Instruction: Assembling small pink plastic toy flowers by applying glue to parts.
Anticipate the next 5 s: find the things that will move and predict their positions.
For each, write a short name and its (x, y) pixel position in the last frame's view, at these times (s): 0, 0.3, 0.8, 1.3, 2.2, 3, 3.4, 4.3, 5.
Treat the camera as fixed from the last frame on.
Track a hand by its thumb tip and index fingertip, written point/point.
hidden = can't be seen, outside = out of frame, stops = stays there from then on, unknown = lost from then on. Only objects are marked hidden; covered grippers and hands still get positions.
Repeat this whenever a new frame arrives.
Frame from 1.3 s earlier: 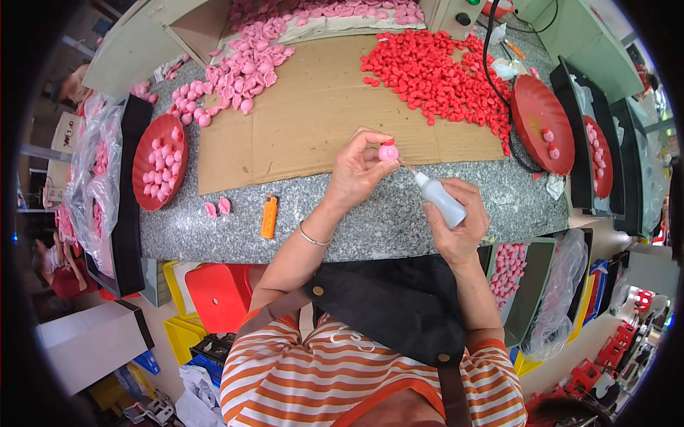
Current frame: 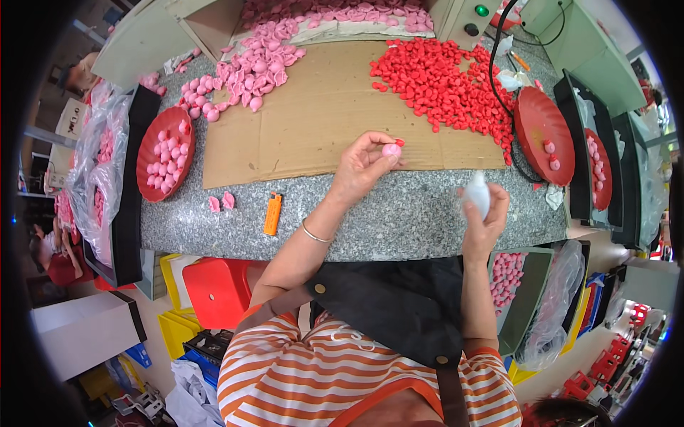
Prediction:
pink plastic toy with red parts: (392, 149) (396, 148) (409, 176) (419, 216) (422, 214) (365, 176) (341, 175) (317, 167) (336, 172)
translucent glue bottle: (477, 197) (514, 209) (514, 215) (514, 215) (514, 215) (514, 215) (514, 215) (516, 212) (518, 212)
left hand: (396, 159)/(396, 137) (398, 161)/(398, 138) (408, 190)/(411, 165) (420, 230)/(419, 208) (426, 227)/(423, 210) (371, 190)/(368, 163) (354, 185)/(344, 167) (311, 174)/(313, 154) (338, 187)/(322, 152)
right hand: (469, 201)/(485, 187) (511, 207)/(524, 200) (451, 218)/(454, 209) (426, 225)/(431, 215) (438, 216)/(434, 211) (509, 232)/(532, 229) (509, 212)/(537, 203) (513, 205)/(518, 202) (511, 207)/(521, 204)

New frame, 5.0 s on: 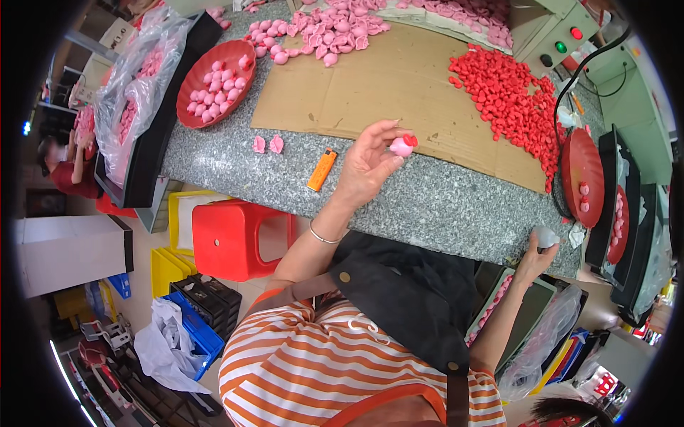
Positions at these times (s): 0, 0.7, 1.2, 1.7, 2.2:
pink plastic toy with red parts: (403, 146) (414, 160) (402, 155) (396, 149) (387, 140)
left hand: (401, 160)/(395, 122) (413, 171)/(410, 144) (405, 170)/(402, 144) (388, 156)/(385, 124) (372, 144)/(382, 122)
right hand: (538, 232)/(546, 232) (452, 222)/(453, 212) (428, 203)/(427, 188) (478, 241)/(482, 236) (525, 255)/(551, 257)

